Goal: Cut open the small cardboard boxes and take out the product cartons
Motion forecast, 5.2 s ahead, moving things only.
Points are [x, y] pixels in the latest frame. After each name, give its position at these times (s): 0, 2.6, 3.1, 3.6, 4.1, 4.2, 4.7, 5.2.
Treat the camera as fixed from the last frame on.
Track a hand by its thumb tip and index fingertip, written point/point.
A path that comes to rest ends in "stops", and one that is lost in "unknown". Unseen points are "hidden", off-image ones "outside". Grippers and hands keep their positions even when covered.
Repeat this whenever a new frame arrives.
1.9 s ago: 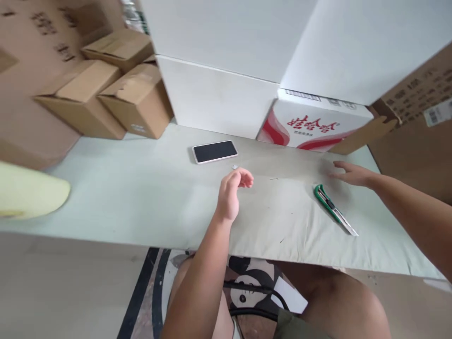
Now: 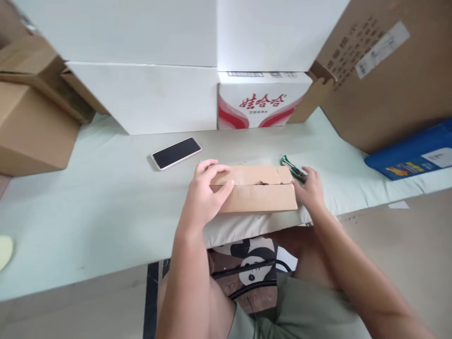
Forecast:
small brown cardboard box: [253, 189] [284, 202] [284, 202] [282, 203] [284, 204] [284, 203] stops
green utility knife: [295, 170] [341, 195] [342, 192] [337, 184] [341, 186] [340, 186] [347, 187] [355, 194]
left hand: [229, 181]/[229, 173] [281, 198]/[275, 180] stops
right hand: [293, 180]/[299, 169] [399, 193]/[366, 198] [389, 185]/[370, 197] [358, 161]/[364, 183] [367, 170]/[377, 184] [368, 170]/[379, 184] [376, 171]/[380, 188] [405, 173]/[384, 189]

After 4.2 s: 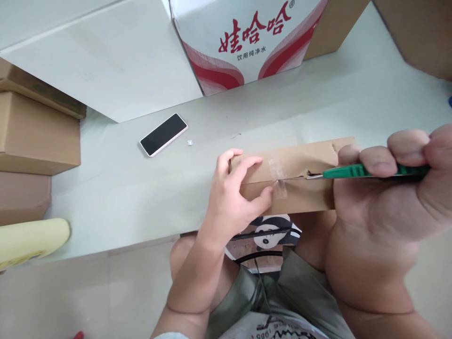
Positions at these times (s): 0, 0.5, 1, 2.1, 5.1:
small brown cardboard box: [292, 178] [291, 177] [293, 177] [292, 177] [276, 172]
green utility knife: [353, 171] [367, 172] [376, 187] [355, 183] [334, 123]
left hand: [266, 187]/[260, 165] [264, 187]/[258, 164] [265, 185]/[259, 163] [264, 184]/[259, 162] [221, 194]/[217, 181]
right hand: [418, 146]/[444, 165] [439, 147]/[444, 170] outside/[451, 177] outside/[422, 174] [324, 175]/[304, 154]

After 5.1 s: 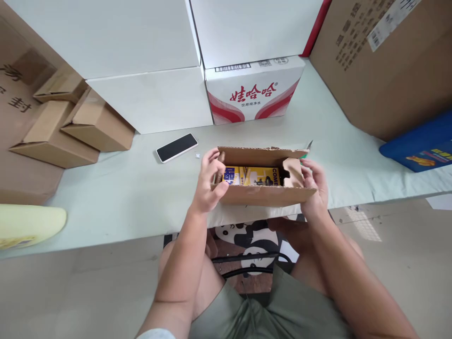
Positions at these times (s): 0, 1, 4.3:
small brown cardboard box: [263, 176] [255, 179] [272, 193]
left hand: [226, 180]/[221, 179] [198, 187]/[213, 180] [212, 182]/[212, 193]
right hand: [295, 184]/[283, 169] [307, 184]/[301, 183] [236, 192]/[244, 197]

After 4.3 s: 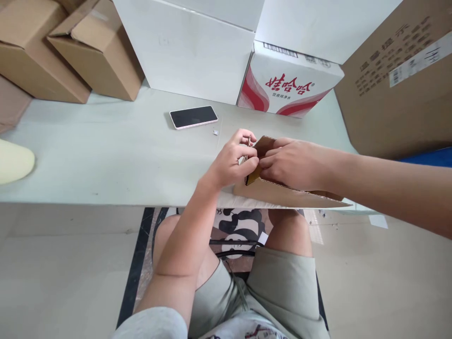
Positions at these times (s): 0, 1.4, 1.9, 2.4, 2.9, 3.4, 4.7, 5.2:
small brown cardboard box: [290, 184] [288, 174] [279, 172] [267, 146] [254, 146] [254, 146] [254, 146] [256, 150]
yellow product carton: [256, 171] [305, 167] [358, 153] [451, 127] [435, 121] [363, 6] [346, 132] [325, 110]
left hand: [254, 157]/[249, 169] [263, 158]/[260, 169] [252, 149]/[248, 161] [249, 137]/[247, 143] [343, 46]/[307, 86] outside/[327, 6] [267, 147]/[264, 132] [260, 149]/[259, 141]
right hand: [270, 173]/[274, 181] [311, 172]/[286, 180] unknown

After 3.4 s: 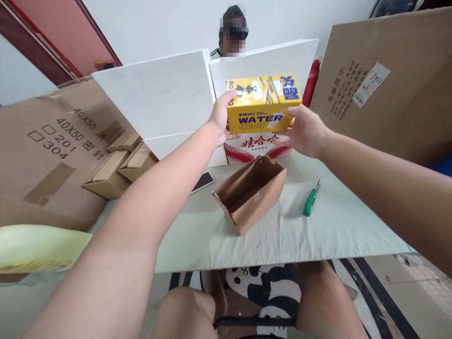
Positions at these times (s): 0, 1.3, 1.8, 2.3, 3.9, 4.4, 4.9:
small brown cardboard box: [251, 193] [251, 193] [249, 199] [251, 202] [334, 132] [326, 124] [317, 124]
yellow product carton: [263, 104] [337, 158] [310, 142] [303, 133] hidden hidden hidden
left hand: [239, 87]/[244, 109] [237, 204]/[235, 191] [229, 208]/[229, 201] [232, 206]/[234, 194] [205, 199]/[226, 208] stops
right hand: [277, 110]/[274, 103] [343, 157]/[361, 155] [307, 140]/[319, 144] [294, 136]/[297, 137] [321, 154]/[366, 127] [302, 142]/[340, 119] [296, 156]/[310, 134]

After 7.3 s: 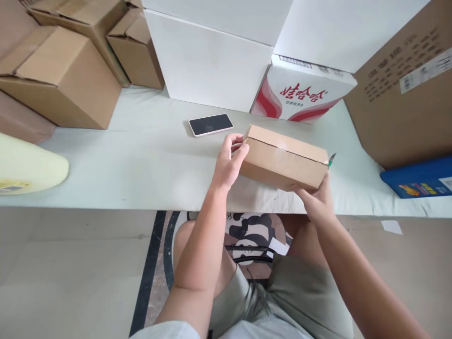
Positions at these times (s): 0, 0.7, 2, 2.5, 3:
small brown cardboard box: [284, 159] [288, 154] [323, 173] stops
green utility knife: [331, 162] [334, 164] [411, 180] [376, 191] [375, 182]
left hand: [248, 146]/[245, 142] [257, 154]/[253, 136] [292, 168]/[279, 164] [293, 168]/[282, 167] [293, 169]/[283, 166]
right hand: [292, 186]/[309, 164] [322, 168]/[330, 162] [402, 185]/[417, 174] [390, 195]/[389, 198] [393, 178]/[382, 182]

